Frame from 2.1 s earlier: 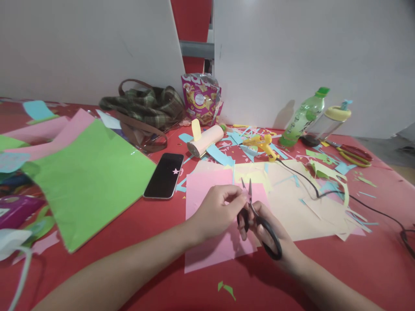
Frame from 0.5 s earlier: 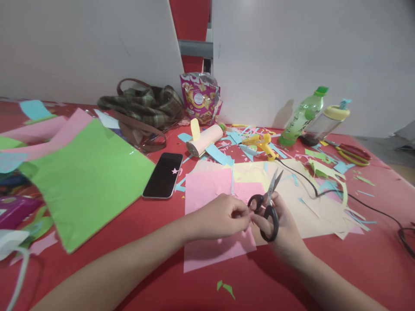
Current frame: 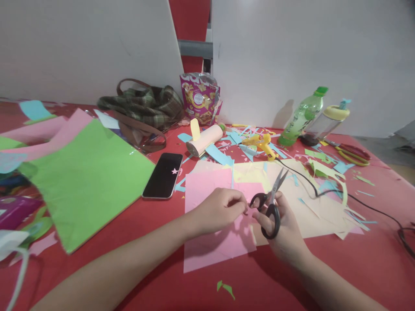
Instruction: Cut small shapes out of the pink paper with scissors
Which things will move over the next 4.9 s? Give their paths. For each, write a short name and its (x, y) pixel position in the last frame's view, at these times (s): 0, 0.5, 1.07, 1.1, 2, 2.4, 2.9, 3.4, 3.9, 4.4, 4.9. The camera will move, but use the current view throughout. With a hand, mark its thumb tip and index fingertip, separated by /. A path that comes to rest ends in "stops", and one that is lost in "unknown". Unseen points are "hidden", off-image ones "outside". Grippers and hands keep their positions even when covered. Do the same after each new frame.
black-handled scissors: (271, 201) (271, 201) (273, 201) (274, 202) (253, 213) (253, 217) (253, 218) (253, 218) stops
tiny pink paper cutout: (250, 211) (253, 212) (253, 212) (253, 212) (237, 181) (241, 191) (241, 192) (241, 193) (238, 193) stops
left hand: (222, 206)/(223, 218) (231, 211)/(225, 226) (229, 211)/(225, 226) (229, 211)/(225, 226) (216, 180)/(211, 196) (219, 191)/(216, 206) (219, 193)/(217, 207) (217, 194)/(214, 208) (214, 195)/(210, 208) (215, 193)/(208, 208) (216, 197)/(209, 211)
right hand: (232, 212)/(245, 208) (233, 211)/(246, 207) (234, 210)/(249, 207) (234, 210)/(249, 207) (232, 236)/(232, 219) (236, 237)/(230, 224) (239, 240)/(230, 225) (239, 233)/(231, 228) (235, 232)/(231, 228) stops

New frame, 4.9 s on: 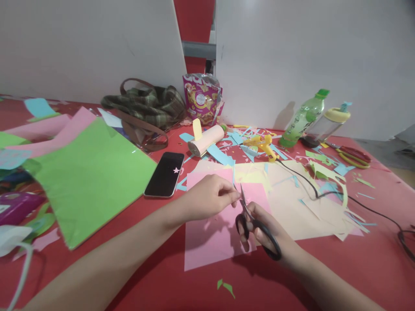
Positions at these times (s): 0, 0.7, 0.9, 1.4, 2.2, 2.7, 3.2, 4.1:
tiny pink paper cutout: (239, 194) (242, 197) (242, 197) (245, 199) stops
left hand: (218, 196)/(210, 210) (221, 197)/(217, 212) (221, 196)/(218, 212) (223, 198)/(221, 213) (226, 197)/(222, 215) (226, 200)/(222, 220) (226, 202)/(224, 223) (225, 200)/(218, 220)
right hand: (236, 233)/(232, 227) (237, 231)/(232, 227) (238, 231)/(233, 227) (236, 227)/(232, 226) (233, 226)/(230, 225) (235, 228)/(230, 228) (232, 229)/(229, 228) (226, 226)/(229, 228)

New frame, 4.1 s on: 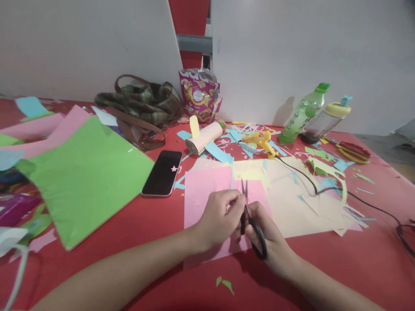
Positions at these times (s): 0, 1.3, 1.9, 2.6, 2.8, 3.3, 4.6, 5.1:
black-handled scissors: (250, 217) (259, 206) (255, 209) (255, 208) (254, 211) (259, 199) (261, 190) (257, 192)
tiny pink paper cutout: (244, 199) (242, 212) (198, 200) hidden hidden hidden (197, 194) (197, 194)
small pink paper scrap: hidden (250, 227) (239, 217) (240, 217) (239, 220) (244, 204) (245, 199) (247, 203)
left hand: (223, 198)/(216, 218) (217, 209)/(216, 220) (178, 196)/(175, 205) (192, 198)/(192, 199) (214, 223)/(213, 219) (204, 207)/(204, 216) (211, 223)/(217, 222) (215, 228)/(216, 230)
right hand: (224, 224)/(227, 226) (223, 216)/(237, 208) (221, 222)/(234, 211) (220, 220)/(234, 210) (220, 223)/(232, 211) (226, 208)/(239, 202) (229, 197)/(241, 188) (229, 201)/(239, 191)

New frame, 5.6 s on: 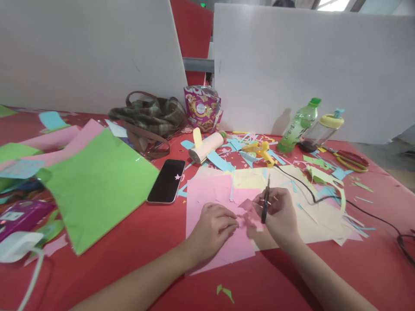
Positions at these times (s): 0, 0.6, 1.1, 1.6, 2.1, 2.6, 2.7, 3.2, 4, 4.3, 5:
black-handled scissors: (266, 200) (256, 214) (250, 212) (251, 215) (251, 216) (255, 212) (254, 212) (254, 213) (252, 215) (253, 215) (249, 217)
small pink paper scrap: (246, 221) (237, 219) (235, 216) (237, 220) (237, 223) (237, 221) (237, 221) (236, 223) (236, 224) (236, 225) (222, 200)
left hand: (215, 227)/(219, 231) (213, 220)/(215, 223) (209, 215)/(209, 220) (216, 220)/(217, 220) (217, 223)/(217, 226) (210, 214)/(218, 218) (209, 216)/(217, 217) (208, 218)/(209, 225) (217, 228)/(214, 232) (216, 220)/(214, 238) (201, 199)/(202, 208)
right hand: (235, 206)/(250, 199) (222, 223)/(240, 213) (217, 222)/(232, 212) (217, 226)/(231, 214) (217, 226)/(232, 215) (221, 222)/(236, 211) (220, 222)/(236, 212) (221, 223)/(236, 212) (218, 227)/(233, 215) (220, 227)/(235, 215) (225, 225)/(228, 221)

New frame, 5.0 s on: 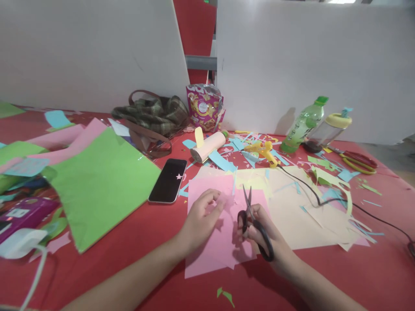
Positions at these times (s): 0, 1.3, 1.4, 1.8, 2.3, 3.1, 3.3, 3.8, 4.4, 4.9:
small pink paper scrap: (224, 201) (242, 196) (242, 196) (242, 196) (242, 195) (247, 200) (247, 200) (242, 197) (238, 198) (237, 201)
left hand: (202, 200)/(203, 209) (219, 193)/(217, 201) (219, 192)/(216, 200) (219, 193)/(218, 201) (220, 192)/(220, 201) (226, 197)/(221, 205) (227, 197)/(220, 206) (224, 197)/(216, 206) (217, 199)/(209, 208) (218, 203)/(208, 210)
right hand: (226, 228)/(230, 223) (234, 228)/(230, 227) (234, 227)/(232, 226) (230, 226)/(231, 225) (231, 227)/(232, 223) (240, 228)/(231, 225) (240, 227)/(232, 227) (240, 235)/(235, 230) (238, 242)/(230, 233) (236, 244)/(228, 235)

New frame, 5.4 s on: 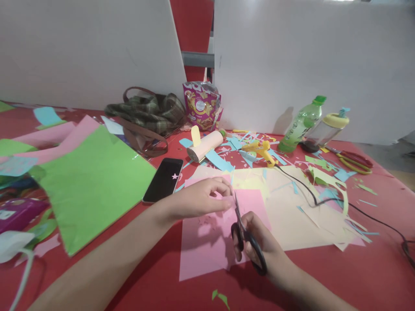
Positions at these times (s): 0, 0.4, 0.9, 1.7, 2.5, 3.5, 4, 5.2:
black-handled scissors: (243, 229) (242, 228) (258, 221) (261, 217) (252, 223) (246, 224) (245, 227) (254, 222)
small pink paper scrap: (231, 201) (227, 202) (237, 225) (245, 222) (240, 193) (237, 197) (233, 207) (240, 234)
left hand: (210, 205)/(204, 214) (206, 205)/(201, 212) (214, 226)/(216, 231) (227, 220)/(218, 226) (217, 193)/(217, 207) (218, 197)/(210, 212) (210, 209)/(207, 221) (218, 238)/(214, 247)
right hand: (225, 245)/(225, 238) (216, 243)/(227, 237) (223, 230)/(238, 223) (223, 223)/(238, 219) (228, 235)/(227, 226) (225, 234)/(229, 228) (225, 239)/(226, 233) (216, 234)/(234, 224)

